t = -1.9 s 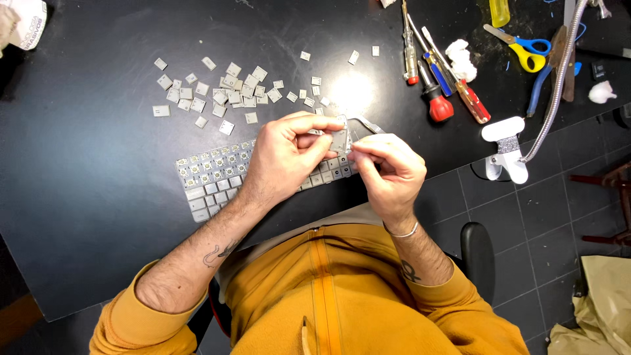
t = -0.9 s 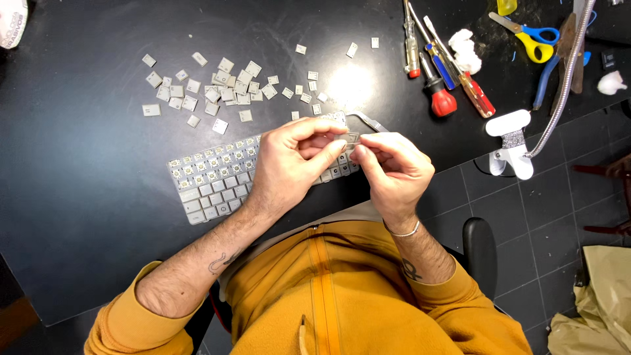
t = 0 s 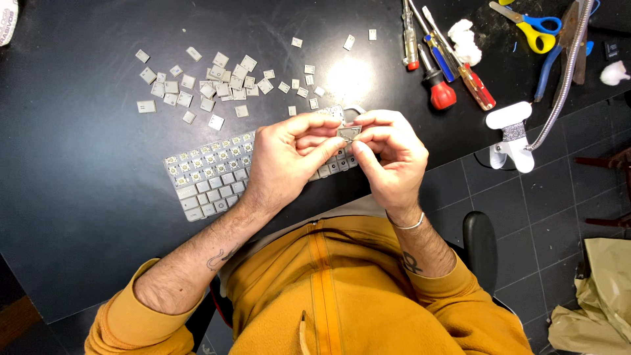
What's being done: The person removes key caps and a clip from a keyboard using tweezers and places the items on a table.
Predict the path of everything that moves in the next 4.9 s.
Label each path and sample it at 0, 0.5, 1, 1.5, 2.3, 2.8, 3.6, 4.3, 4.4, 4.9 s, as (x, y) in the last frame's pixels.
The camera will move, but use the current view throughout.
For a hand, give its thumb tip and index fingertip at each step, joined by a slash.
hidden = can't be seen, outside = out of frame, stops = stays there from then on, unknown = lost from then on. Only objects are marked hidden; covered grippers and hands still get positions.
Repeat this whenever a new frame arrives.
thin metal wire clip: (349, 127) (350, 132) (349, 135) (347, 134) (348, 133) (347, 134) (347, 136) (348, 140) (348, 140) (312, 146)
left hand: (340, 142)/(337, 118) (340, 143)/(343, 124) (340, 144)/(344, 128) (338, 144)/(341, 126) (342, 149)/(341, 128) (340, 147)/(342, 128) (334, 144)/(338, 129) (332, 146)/(341, 134) stops
right hand: (356, 140)/(358, 141) (353, 141)/(356, 142) (351, 143)/(355, 142) (355, 141)/(359, 133) (356, 140)/(361, 133) (356, 141)/(361, 134) (355, 143)/(362, 135) (357, 142)/(370, 132) (358, 142)/(372, 131) (353, 145)/(369, 127)

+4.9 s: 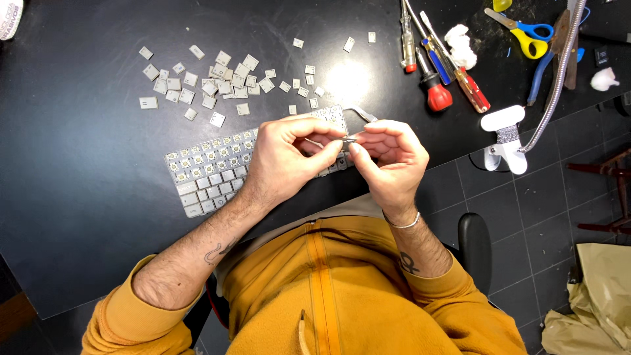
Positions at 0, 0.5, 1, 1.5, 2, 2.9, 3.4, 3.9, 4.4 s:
large grey key cap: (349, 140) (348, 143) (347, 144) (348, 139) (345, 135) (336, 77) stops
curved metal tweezers: (366, 115) (366, 115) (366, 115) (366, 115) (366, 115) (360, 117) (363, 148) (353, 149) (347, 148)
thin metal wire clip: (314, 143) (315, 144) (315, 144) (315, 143) (340, 115) hidden hidden hidden hidden
left hand: (341, 145)/(344, 130) (343, 146)/(344, 137) (343, 146)/(343, 139) (343, 145)/(347, 130) (330, 130)/(334, 110) (315, 128)/(320, 118) (332, 151)/(333, 143) (333, 151)/(333, 140) (334, 149)/(332, 138)
right hand: (353, 144)/(368, 126) (351, 146)/(368, 128) (349, 148)/(370, 130) (354, 141)/(355, 131) (351, 141)/(356, 127) (360, 111)/(364, 100) (368, 150)/(368, 145) (359, 151)/(357, 146) (354, 152)/(352, 146)

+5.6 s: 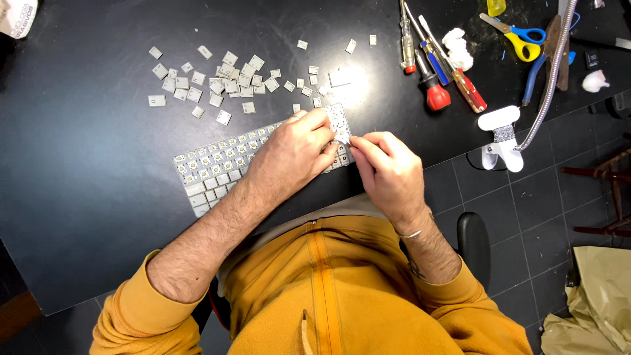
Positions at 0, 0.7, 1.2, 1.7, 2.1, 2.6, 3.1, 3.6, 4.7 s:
curved metal tweezers: (349, 142) (359, 139) (362, 137) (367, 143) (361, 140) (350, 151) (349, 151) (339, 138) (348, 153)
small grey key cap: hidden hidden (321, 132) (299, 101) (278, 73) stops
left hand: (339, 143)/(328, 144) (326, 136)/(324, 129) (327, 134)/(325, 133) (273, 83)/(279, 70) (316, 134)/(318, 122) (325, 152)/(328, 139) (325, 153)/(324, 138) (324, 149)/(318, 136) (332, 149)/(317, 147)
right hand: (355, 145)/(354, 138) (362, 140)/(360, 132) (360, 140)/(362, 132) (364, 140)/(369, 138) (363, 140)/(367, 142) (349, 151)/(353, 150) (349, 151)/(352, 150) (340, 144)/(343, 142) (349, 154)/(352, 151)

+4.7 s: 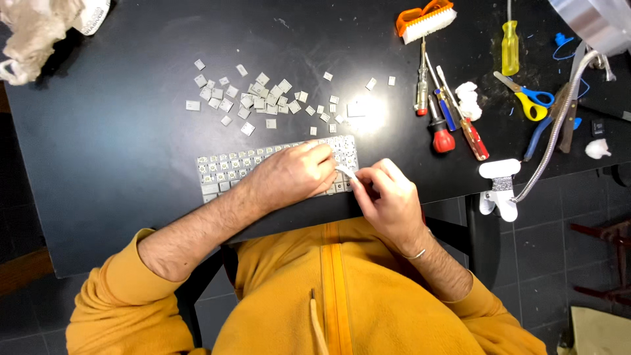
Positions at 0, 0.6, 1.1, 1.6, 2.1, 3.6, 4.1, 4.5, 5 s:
curved metal tweezers: (352, 177) (346, 175) (347, 178) (348, 171) (362, 171) (353, 183) (356, 190) (353, 188) (351, 181)
grey laptop keyboard: (279, 172) (279, 172) (279, 172) (276, 169) (278, 176) (291, 179) stops
left hand: (338, 170)/(325, 166) (334, 175)/(330, 167) (335, 179)/(333, 170) (330, 175)/(335, 163) (309, 183)/(315, 164) (339, 183)/(335, 172) (342, 178)/(329, 175) (341, 178)/(327, 176) (336, 182)/(332, 175)
right hand: (352, 178)/(356, 175) (350, 178)/(352, 176) (351, 178)/(353, 179) (353, 171)/(355, 174) (364, 171)/(366, 170) (357, 187)/(359, 183) stops

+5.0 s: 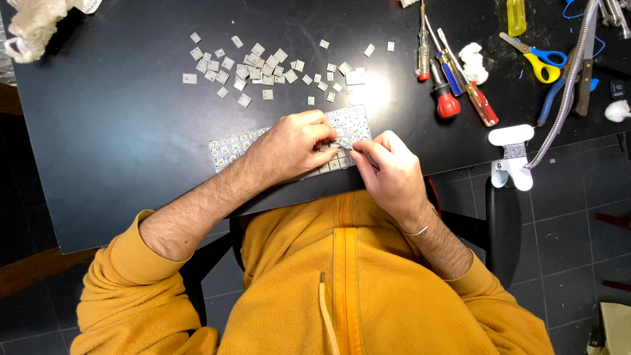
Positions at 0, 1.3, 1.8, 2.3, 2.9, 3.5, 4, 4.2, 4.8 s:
curved metal tweezers: (351, 148) (356, 144) (357, 145) (364, 149) (359, 148) (350, 154) stops
small grey key cap: (332, 144) (294, 82) (291, 75) stops
left hand: (335, 150)/(331, 142) (292, 90)/(292, 90) (310, 142)/(312, 135) (333, 159)/(337, 141) (338, 154)/(335, 141) (339, 150)/(327, 146) (339, 148)/(327, 146) (339, 148)/(327, 146) (338, 153)/(332, 143)

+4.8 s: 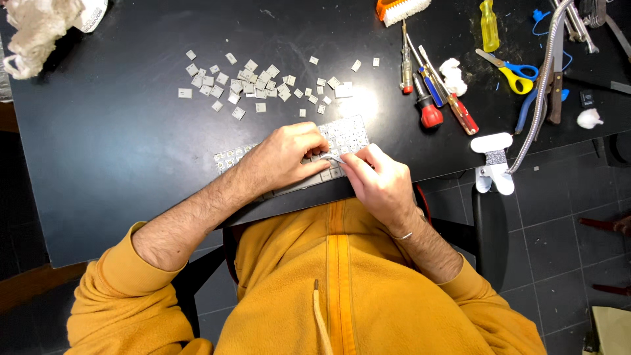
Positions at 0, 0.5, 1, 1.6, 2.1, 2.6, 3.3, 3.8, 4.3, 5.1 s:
curved metal tweezers: (340, 160) (338, 158) (344, 153) (357, 148) (362, 156) (360, 157) (355, 158) (349, 162) (347, 166) (347, 167)
grey laptop keyboard: (294, 162) (294, 162) (294, 162) (294, 162) (311, 159) stops
small grey key cap: hidden hidden (324, 150) (282, 89) stops
left hand: (328, 163)/(323, 154) (326, 162)/(323, 155) (321, 152)/(322, 151) (278, 96)/(281, 93) (333, 167)/(332, 148) (341, 167)/(337, 153) (342, 168)/(335, 154) (333, 166)/(328, 154) (334, 164)/(343, 140) (335, 163)/(351, 129)
right hand: (346, 160)/(345, 155) (345, 158)/(344, 154) (347, 155)/(346, 150) (360, 150)/(359, 145) (364, 157)/(365, 153) (364, 159)/(365, 155) (359, 162)/(359, 157) (353, 167)/(354, 161) stops

